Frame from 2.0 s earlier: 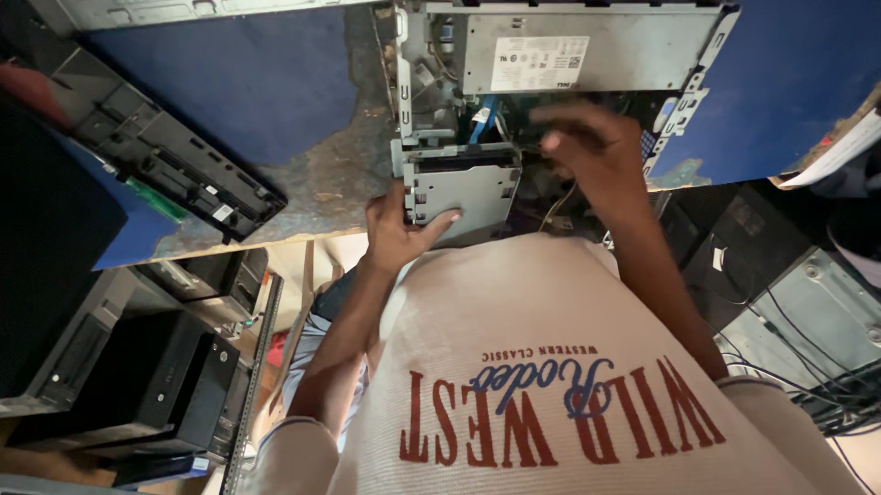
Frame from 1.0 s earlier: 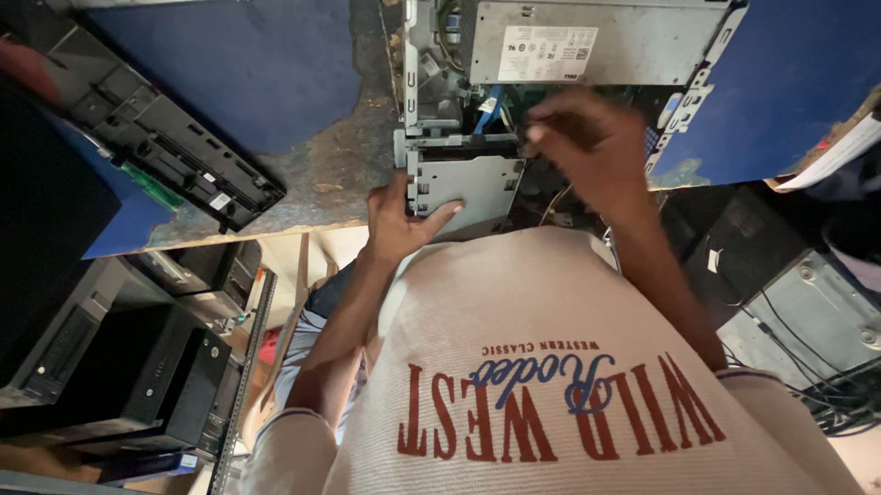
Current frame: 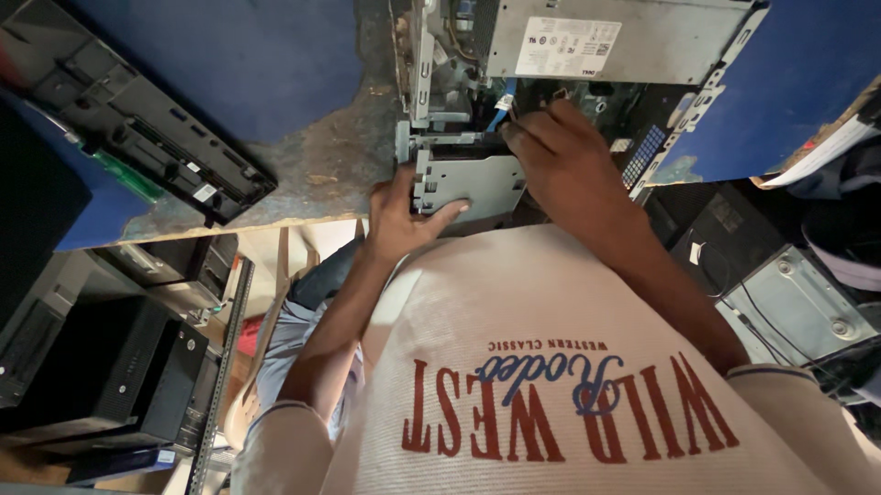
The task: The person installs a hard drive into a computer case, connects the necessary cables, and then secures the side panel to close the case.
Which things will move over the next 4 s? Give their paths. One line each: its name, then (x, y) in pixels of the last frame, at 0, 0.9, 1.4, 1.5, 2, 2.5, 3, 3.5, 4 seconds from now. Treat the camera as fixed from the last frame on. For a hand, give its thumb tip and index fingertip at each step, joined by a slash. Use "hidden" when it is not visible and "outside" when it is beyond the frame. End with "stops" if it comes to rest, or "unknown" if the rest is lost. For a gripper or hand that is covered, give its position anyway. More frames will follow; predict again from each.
drive power cable with black plug: (507, 127) (594, 109) (590, 103) (590, 101) (583, 109) (511, 137) (507, 141) (503, 140) (495, 141)
right hand: (529, 161)/(510, 133) (613, 114)/(617, 96) (608, 103)/(611, 84) (603, 102)/(606, 88) (590, 115)/(592, 92) (517, 139)/(515, 123) (522, 147)/(517, 134) (514, 149)/(514, 144) (520, 152)/(509, 146)

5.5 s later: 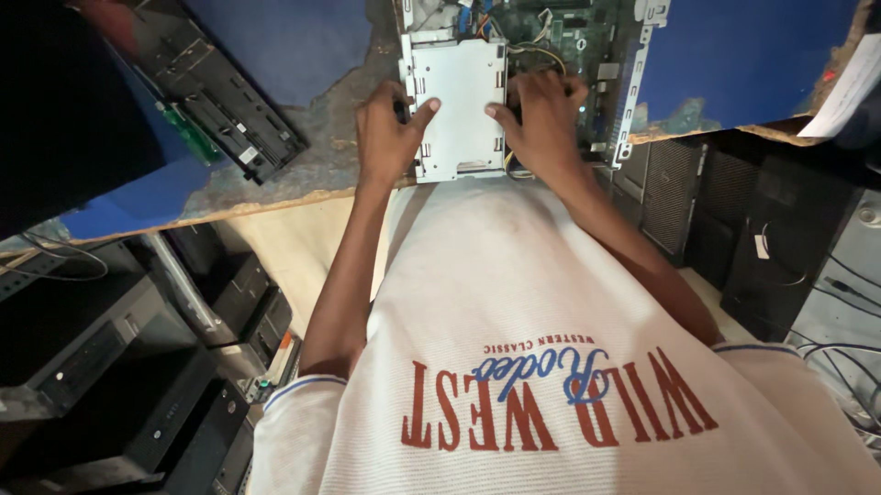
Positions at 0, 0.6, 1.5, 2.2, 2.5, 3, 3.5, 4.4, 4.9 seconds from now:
silver metal drive cage: (458, 110) (472, 116) (466, 109) (476, 96) stops
open computer case: (520, 58) (534, 63) (531, 52) (542, 19) stops
yellow power cable with white plug: (548, 55) (548, 55) (548, 55) (556, 78) (566, 69) (568, 70) (572, 60) (565, 62) (558, 68)
blue SATA cable: (464, 19) (464, 19) (464, 19) (464, 19) (464, 19) outside outside hidden hidden
left hand: (435, 103)/(407, 106) (453, 113)/(427, 79) (447, 99)/(424, 77) (443, 43)/(429, 27) outside outside outside outside outside
right hand: (486, 107)/(508, 88) (621, 65)/(688, 18) (618, 60)/outside (577, 18)/outside outside outside outside (585, 17)/(610, 18) (581, 29)/(605, 29)

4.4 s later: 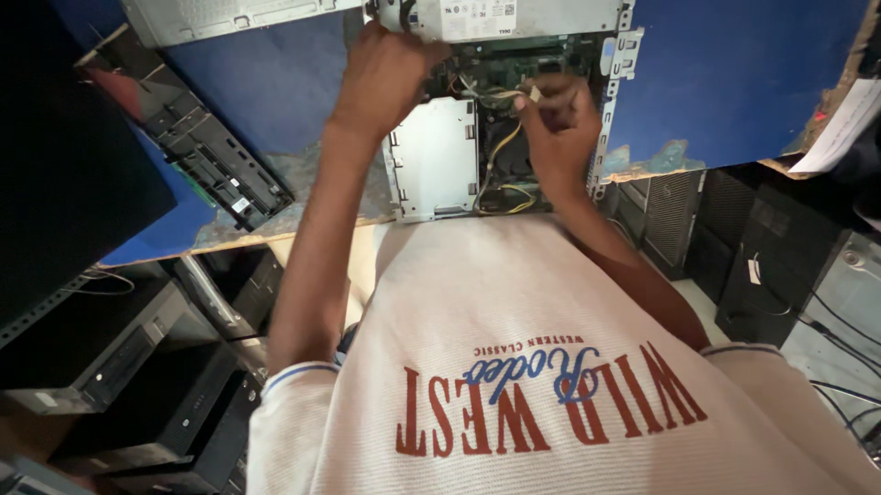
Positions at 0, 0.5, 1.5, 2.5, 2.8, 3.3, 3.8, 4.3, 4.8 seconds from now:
yellow power cable with white plug: (509, 135) (503, 142) (479, 125) (491, 131) (488, 132) (477, 117) (465, 113) (464, 117) (459, 134)
left hand: (417, 63)/(444, 53) (432, 80)/(454, 64) (397, 69)/(403, 64) (386, 66)/(399, 50) (438, 52)/(418, 53) (448, 47)/(428, 47) (446, 63)/(434, 39) (447, 63)/(436, 53) (430, 68)/(414, 67)
right hand: (520, 101)/(544, 101) (517, 112)/(538, 112) (486, 85)/(490, 76) (473, 62)/(480, 56) (480, 67)/(474, 51) (480, 75)/(468, 43) (480, 85)/(452, 53) (480, 91)/(451, 65) (493, 154)/(469, 82)

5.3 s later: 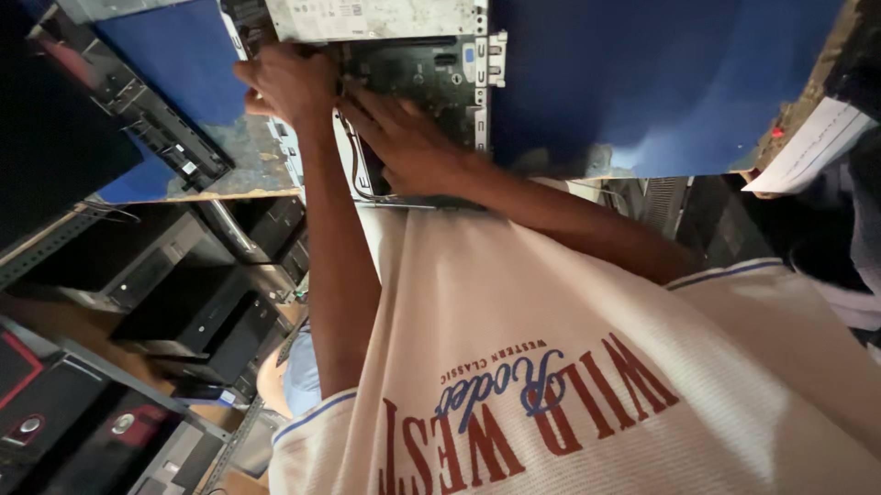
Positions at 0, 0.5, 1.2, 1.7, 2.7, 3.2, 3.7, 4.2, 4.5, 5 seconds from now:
left hand: (316, 67)/(307, 55) (303, 68)/(302, 60) (317, 61)/(311, 56) (315, 61)/(305, 57) (340, 46)/(316, 59) (334, 45)/(317, 60) (329, 54)/(315, 59) (335, 60)/(323, 52) stops
right hand: (392, 165)/(342, 98) (379, 153)/(355, 77) (382, 162)/(354, 91) (394, 135)/(360, 87) (391, 94)/(363, 77) (382, 83)/(357, 71) (387, 82)/(344, 60) (376, 88)/(356, 75) (378, 90)/(356, 69) (383, 91)/(354, 56)

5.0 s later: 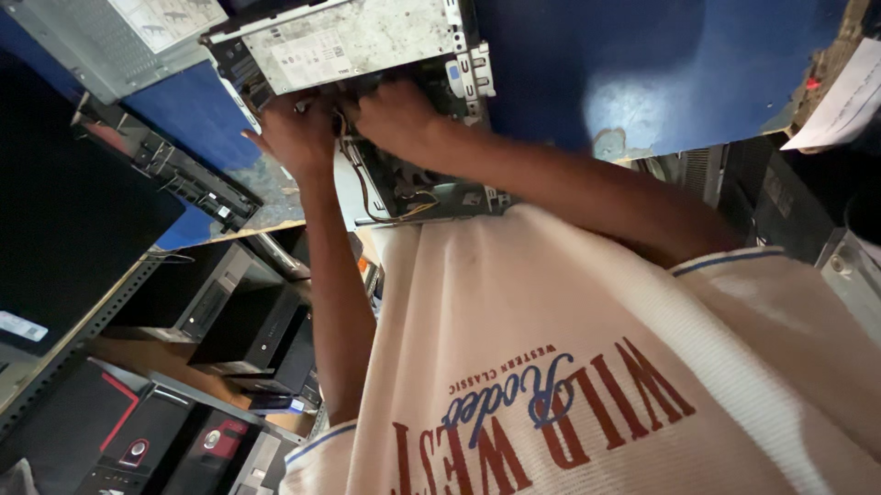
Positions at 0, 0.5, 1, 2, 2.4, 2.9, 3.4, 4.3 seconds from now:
yellow power cable with white plug: (358, 168) (365, 169) (362, 173) (353, 160) (362, 165) (354, 172) (362, 162) (340, 189)
left hand: (319, 98)/(312, 94) (252, 75)/(171, 38) (320, 106)/(326, 10) (316, 78)/outside (276, 77)/(173, 10) (278, 81)/(191, 18) (279, 87)/(201, 18) (231, 128)/(141, 109)
right hand: (371, 117)/(339, 89) (371, 113)/(340, 88) (374, 116)/(349, 98) (365, 105)/(360, 98) (383, 119)/(331, 96) (372, 117)/(322, 118) (373, 118)/(349, 111) (382, 157)/(373, 135)

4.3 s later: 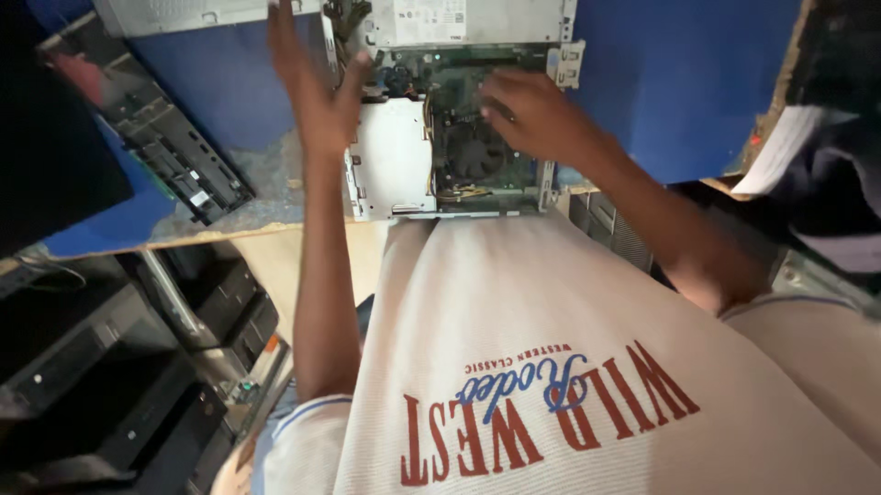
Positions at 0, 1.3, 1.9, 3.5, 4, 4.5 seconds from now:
black plastic front bezel: (151, 124) (151, 124) (151, 124) (151, 124) (151, 124) (169, 123)
black square fan shroud: hidden hidden hidden outside (394, 138) (647, 138)
yellow power cable with white plug: (431, 140) (462, 189) hidden (409, 157) stops
left hand: (368, 48)/(292, 2) (468, 80)/(470, 73) (476, 77)/(473, 69) (164, 30)/outside (329, 153)/(308, 117) (170, 184)/(115, 205)
right hand: (488, 114)/(485, 94) (476, 226)/(471, 222) (473, 214)/(475, 192) (474, 213)/(485, 207) (446, 234)/(473, 186) (682, 141)/(678, 142)

